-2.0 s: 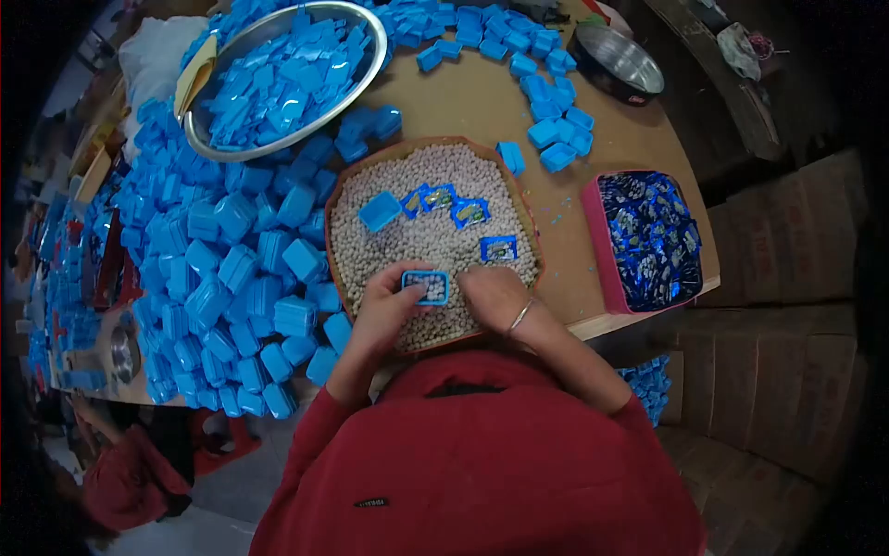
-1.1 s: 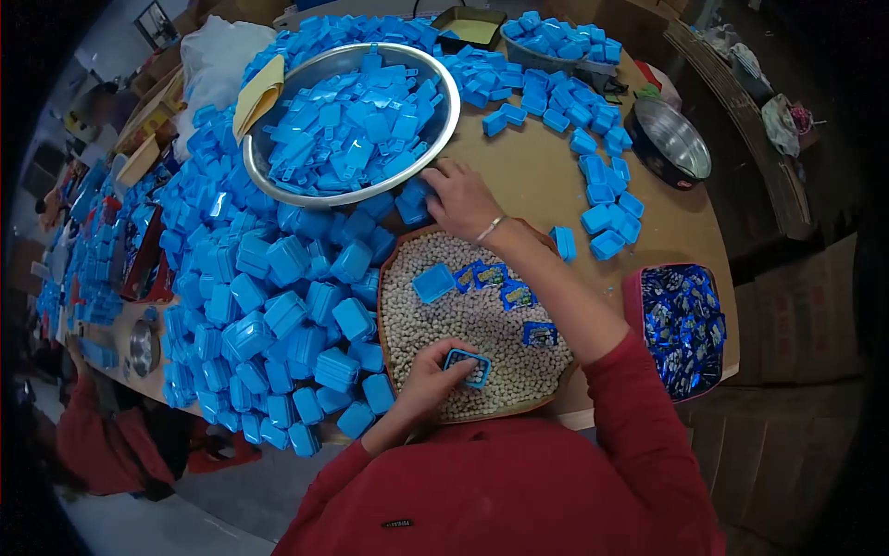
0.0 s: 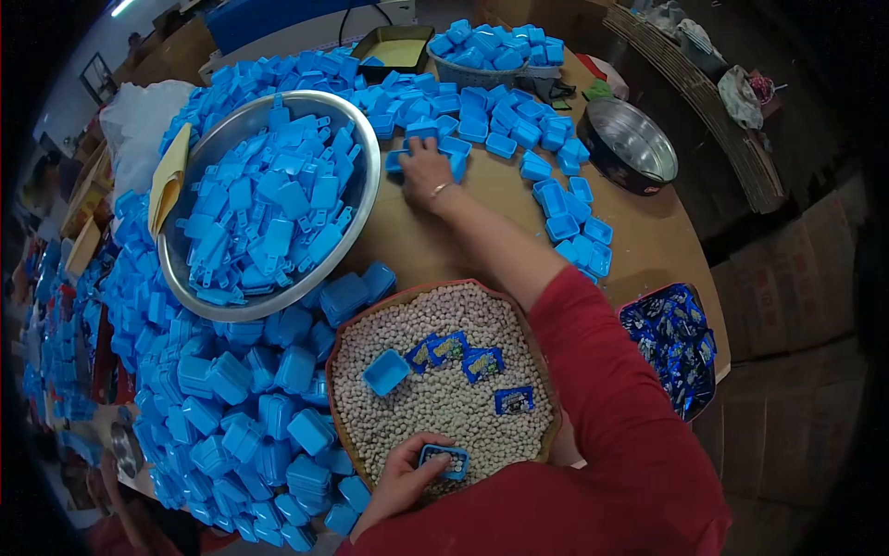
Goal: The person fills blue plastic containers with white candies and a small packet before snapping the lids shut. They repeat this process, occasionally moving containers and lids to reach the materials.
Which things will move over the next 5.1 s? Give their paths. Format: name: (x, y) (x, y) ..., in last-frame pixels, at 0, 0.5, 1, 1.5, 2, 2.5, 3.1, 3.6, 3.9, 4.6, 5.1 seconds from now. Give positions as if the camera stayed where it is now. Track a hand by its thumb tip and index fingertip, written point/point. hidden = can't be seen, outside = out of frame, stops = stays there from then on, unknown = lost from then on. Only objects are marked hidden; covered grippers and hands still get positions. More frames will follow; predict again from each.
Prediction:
blue plastic container with white candies: (443, 461) (449, 461) (446, 448) (451, 453) (437, 445) (430, 491) (448, 497) (446, 466) (427, 452) (422, 448) (416, 461)
blue plastic inner tray: hidden hidden hidden hidden (464, 312) (456, 486) (455, 505) (446, 463) (427, 449) (421, 446) (413, 458)
small blue foil packet: (514, 400) (514, 400) (514, 400) (514, 400) (514, 400) (514, 400) (514, 400) (514, 400) (499, 400) (471, 409) (415, 455)
empty blue plastic container: hidden (556, 198) (539, 274) hidden hidden hidden hidden hidden hidden hidden hidden
left hand: (444, 456)/(448, 442) (455, 466)/(453, 444) (452, 469)/(443, 432) (458, 477)/(449, 437) (447, 468)/(434, 429) (456, 506)/(440, 469) (455, 508)/(440, 492) (442, 465)/(441, 446) (425, 452)/(421, 432) (420, 447)/(418, 427) (425, 462)/(423, 439)
right hand: (409, 177)/(405, 163) (567, 207)/(563, 209) (549, 296)/(555, 288) (490, 176)/(499, 168) (478, 319)/(475, 300) (489, 491)/(478, 492) (475, 529)/(472, 505) (493, 462)/(491, 444) (523, 405)/(511, 395) (487, 420)/(483, 410) (433, 462)/(433, 454)

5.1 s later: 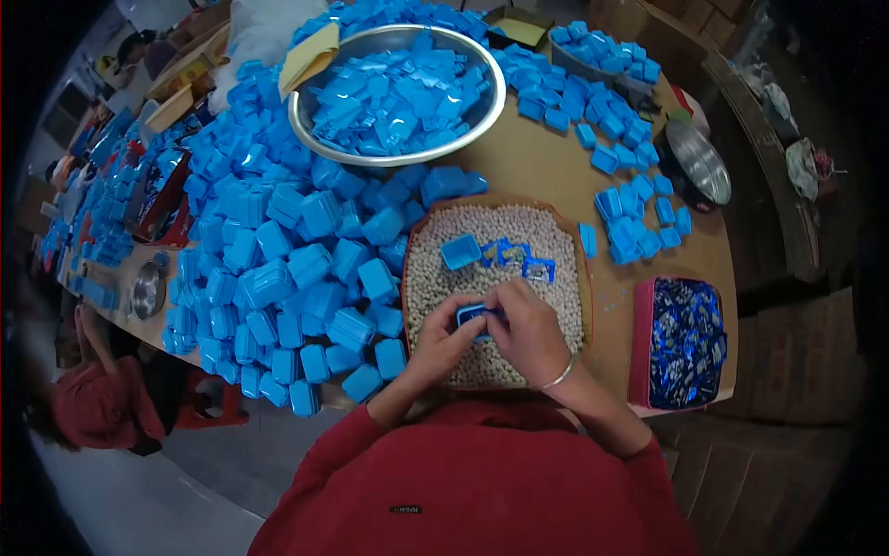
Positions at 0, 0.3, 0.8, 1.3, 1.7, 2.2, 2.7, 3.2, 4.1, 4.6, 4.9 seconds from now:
blue plastic container with white candies: (472, 320) (472, 313) (471, 326) (488, 324) (493, 335) (493, 339) (499, 332) (491, 322) (488, 317) (514, 331) (510, 330)
blue plastic lid with tabs: hidden hidden hidden (505, 322) (498, 337) (490, 339) (499, 338) (492, 326) (491, 329) (515, 340) (508, 337)
left hand: (482, 320)/(484, 302) (477, 314)/(474, 296) (483, 330)/(477, 312) (492, 347)/(493, 306) (500, 356)/(502, 318) (498, 358)/(501, 319) (494, 351)/(500, 317) (486, 336)/(490, 305) (481, 340)/(484, 300) (521, 350)/(523, 311) (516, 341)/(517, 315)
right hand: (492, 316)/(497, 304) (468, 169)/(472, 168) (403, 118)/(424, 109) (512, 343)/(509, 312) (523, 355)/(516, 335) (511, 360)/(505, 339) (515, 347)/(513, 316) (508, 339)/(506, 310) (501, 343)/(504, 302) (510, 358)/(537, 317) (508, 358)/(532, 319)

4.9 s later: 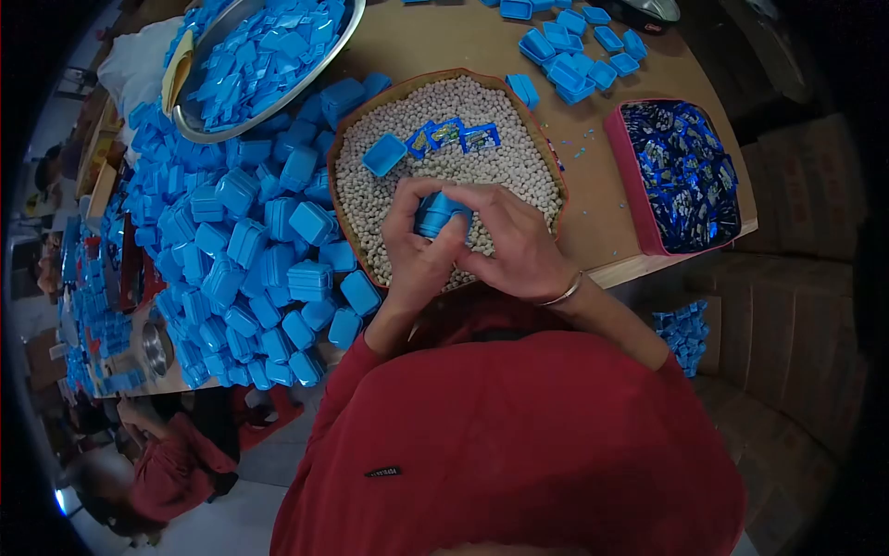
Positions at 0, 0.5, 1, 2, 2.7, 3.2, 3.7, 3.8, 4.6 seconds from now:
blue plastic container with white candies: (442, 213) (438, 253) (447, 288) (447, 223) (431, 234) (443, 248) hidden hidden hidden
blue plastic lid with tabs: (443, 221) (436, 269) (445, 308) (450, 232) (433, 243) (444, 255) hidden hidden hidden
blue plastic container: (385, 154) (385, 154) (385, 154) (385, 154) (385, 154) (385, 154) (378, 166) (396, 176) (442, 216)
left hand: (459, 222)/(447, 193) (471, 265)/(446, 216) (480, 284)/(454, 247) (453, 241)/(401, 160) (450, 234)/(431, 188) (461, 242)/(447, 218) (307, 138)/(280, 132) (306, 139)/(279, 134) (367, 204)/(356, 189)
right hand: (456, 245)/(453, 190) (485, 265)/(481, 243) (477, 279)/(494, 272) (466, 246)/(458, 215) (465, 229)/(462, 218) (467, 227)/(466, 221) (399, 179)/(381, 156) (422, 188)/(405, 162) (461, 237)/(436, 198)

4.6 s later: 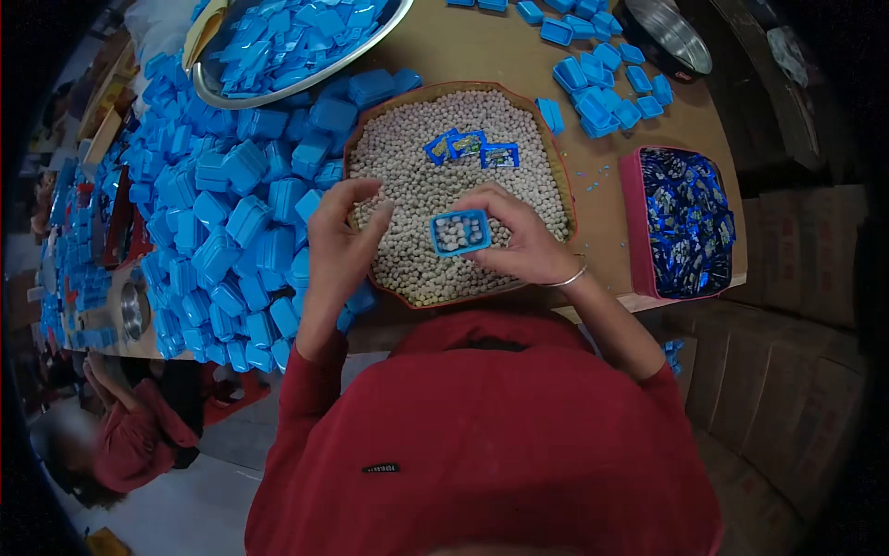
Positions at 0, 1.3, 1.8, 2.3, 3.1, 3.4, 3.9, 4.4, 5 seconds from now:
blue plastic container: (460, 232) (453, 233) (453, 237) (455, 238) (437, 240) (441, 240) (444, 235) stops
left hand: (385, 205)/(376, 187) (429, 224)/(445, 207) (441, 231)/(457, 215) (436, 227)/(454, 218) (446, 236)/(448, 226) stops
right hand: (474, 255)/(457, 213) (485, 249)/(482, 200) (496, 237)/(490, 229) (511, 238)/(510, 228) (585, 84)/(582, 63) (575, 65)/(578, 60) (631, 84)/(624, 79) (618, 71)/(616, 86) (601, 77)/(606, 66)

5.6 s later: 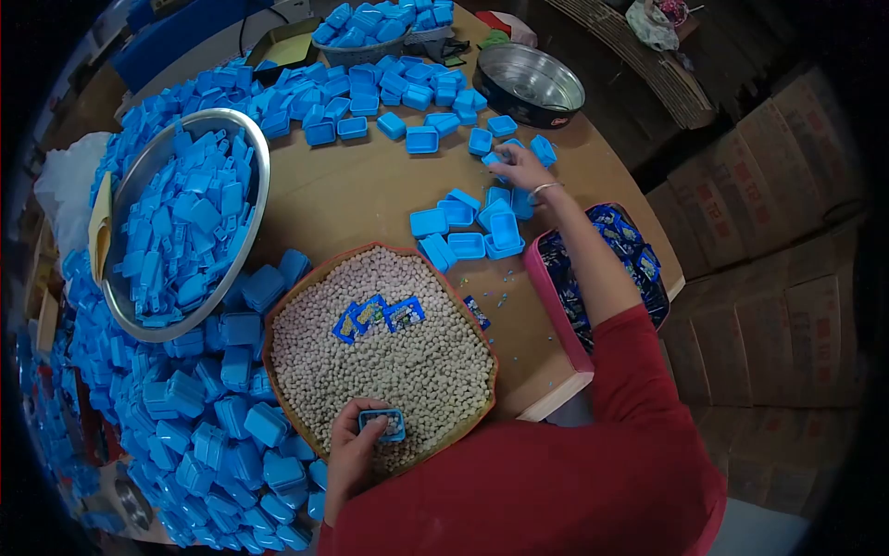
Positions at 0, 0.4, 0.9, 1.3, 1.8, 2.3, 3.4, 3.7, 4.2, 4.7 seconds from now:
large metal bowl of blue lids: (185, 224) (185, 224) (185, 224) (185, 224) (185, 224) (185, 224) (191, 229) (129, 263) (128, 298) (128, 298)
right hand: (489, 168)/(492, 150) (467, 166)/(467, 146) (238, 194)/(232, 180) (236, 186)/(232, 167) (318, 142)/(311, 125) (444, 157)/(444, 145) (255, 224)/(257, 228) (155, 279)/(164, 286) (209, 292)/(187, 281) (203, 256)/(190, 241)

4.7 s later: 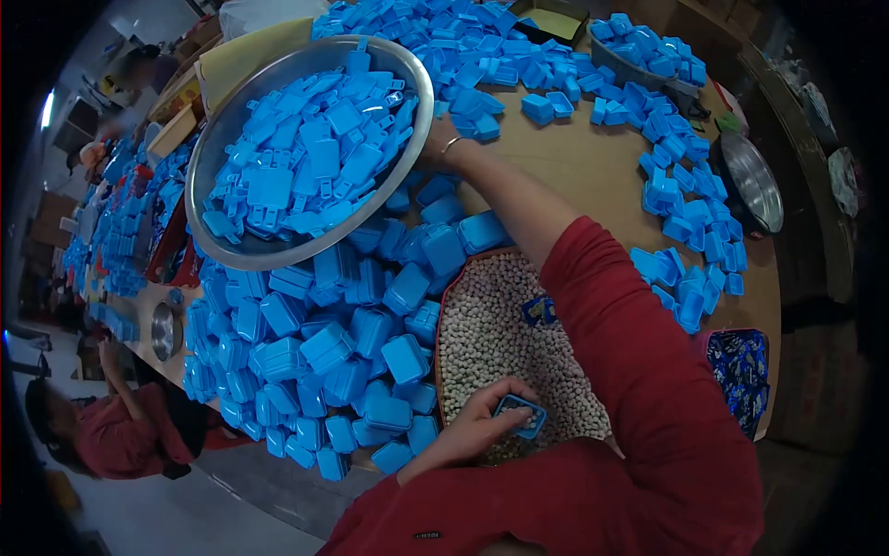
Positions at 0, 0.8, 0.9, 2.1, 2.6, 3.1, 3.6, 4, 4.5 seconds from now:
blue plastic container: (520, 416) (520, 416) (519, 417) (523, 416) (531, 409) (525, 404) (541, 447) (556, 445) (557, 445)
blue plastic inner tray: hidden (532, 207) (532, 207) (532, 207) (605, 225) (578, 462) (568, 517) (576, 526) (581, 518)
left hand: (529, 412)/(533, 401) (529, 412)/(536, 401) (529, 413)/(536, 401) (531, 412)/(534, 402) (535, 435)/(538, 392) (537, 427)/(534, 385) (549, 454)/(559, 418) (545, 458)/(561, 435) (543, 455)/(568, 438)
right hand: (412, 162)/(403, 140) (470, 178)/(459, 168) (503, 173)/(495, 163) (596, 205)/(603, 178) (581, 222)/(577, 215) (566, 423)/(558, 386) (571, 462)/(561, 449) (571, 460)/(583, 440) (568, 466)/(588, 457)

